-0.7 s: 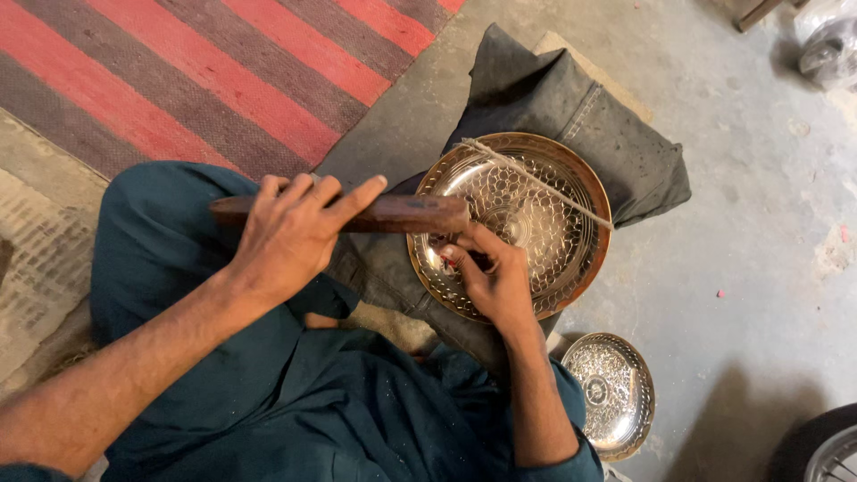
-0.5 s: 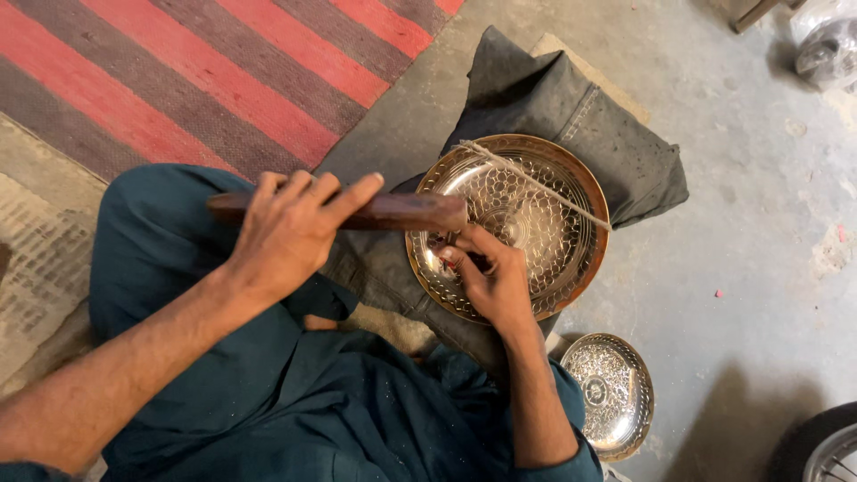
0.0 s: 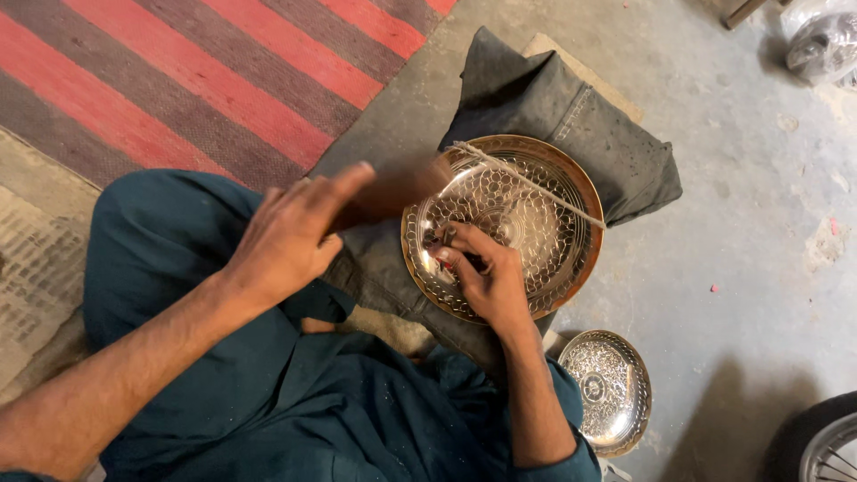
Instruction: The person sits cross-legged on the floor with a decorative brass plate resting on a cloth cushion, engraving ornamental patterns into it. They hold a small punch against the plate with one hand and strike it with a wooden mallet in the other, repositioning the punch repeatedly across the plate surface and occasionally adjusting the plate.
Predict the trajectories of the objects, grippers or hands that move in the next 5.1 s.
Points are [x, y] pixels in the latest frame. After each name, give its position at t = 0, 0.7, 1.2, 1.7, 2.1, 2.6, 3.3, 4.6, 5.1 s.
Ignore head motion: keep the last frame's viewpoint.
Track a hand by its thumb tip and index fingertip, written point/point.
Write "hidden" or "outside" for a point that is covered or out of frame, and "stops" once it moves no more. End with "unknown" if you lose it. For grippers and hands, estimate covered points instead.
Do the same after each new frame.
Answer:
wooden mallet stick: [351, 206] [354, 204] [338, 209] [348, 243] [361, 219] [350, 230] [338, 234] [352, 209] [329, 245]
left hand: [342, 241]/[366, 167] [342, 238]/[361, 166] [316, 257]/[326, 182] [332, 295]/[340, 227] [345, 264]/[357, 186] [334, 260]/[361, 192] [324, 247]/[364, 199] [339, 254]/[339, 181] [309, 268]/[344, 208]

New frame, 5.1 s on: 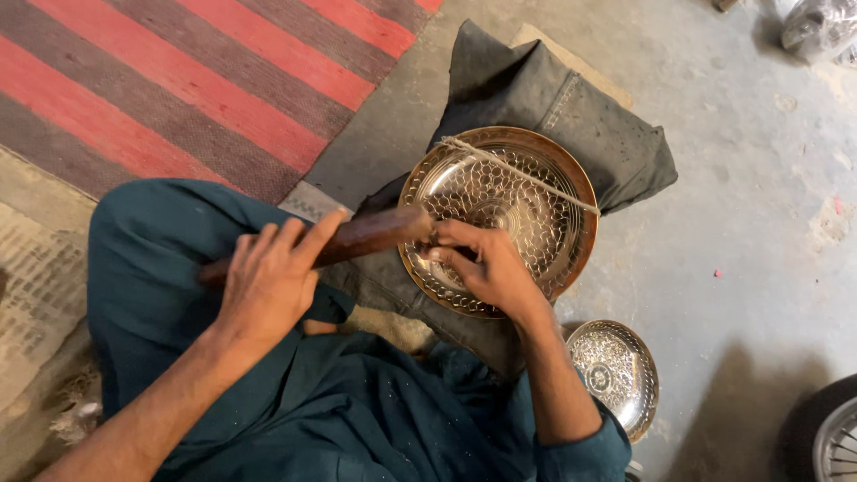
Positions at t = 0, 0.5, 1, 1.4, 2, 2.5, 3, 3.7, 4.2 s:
wooden mallet stick: [325, 246] [353, 266] [332, 228] [338, 251] [335, 249] [340, 236] [333, 248] [344, 233] [332, 234]
small metal punch: [430, 244] [435, 247] [435, 244] [436, 247] [438, 246] [437, 245] [440, 245] [439, 240] [462, 242]
left hand: [307, 270]/[339, 209] [342, 320]/[342, 248] [335, 284]/[314, 213] [324, 279]/[343, 213] [324, 270]/[343, 209] [329, 272]/[337, 206] [321, 269]/[346, 210] [340, 277]/[332, 204] [310, 283]/[312, 213]
right hand: [434, 255]/[428, 235] [440, 261]/[433, 232] [440, 260]/[436, 229] [437, 259]/[432, 231] [441, 260]/[439, 234] [444, 261]/[438, 236] [440, 260]/[436, 235] [443, 256]/[443, 226] [465, 234]/[462, 231]

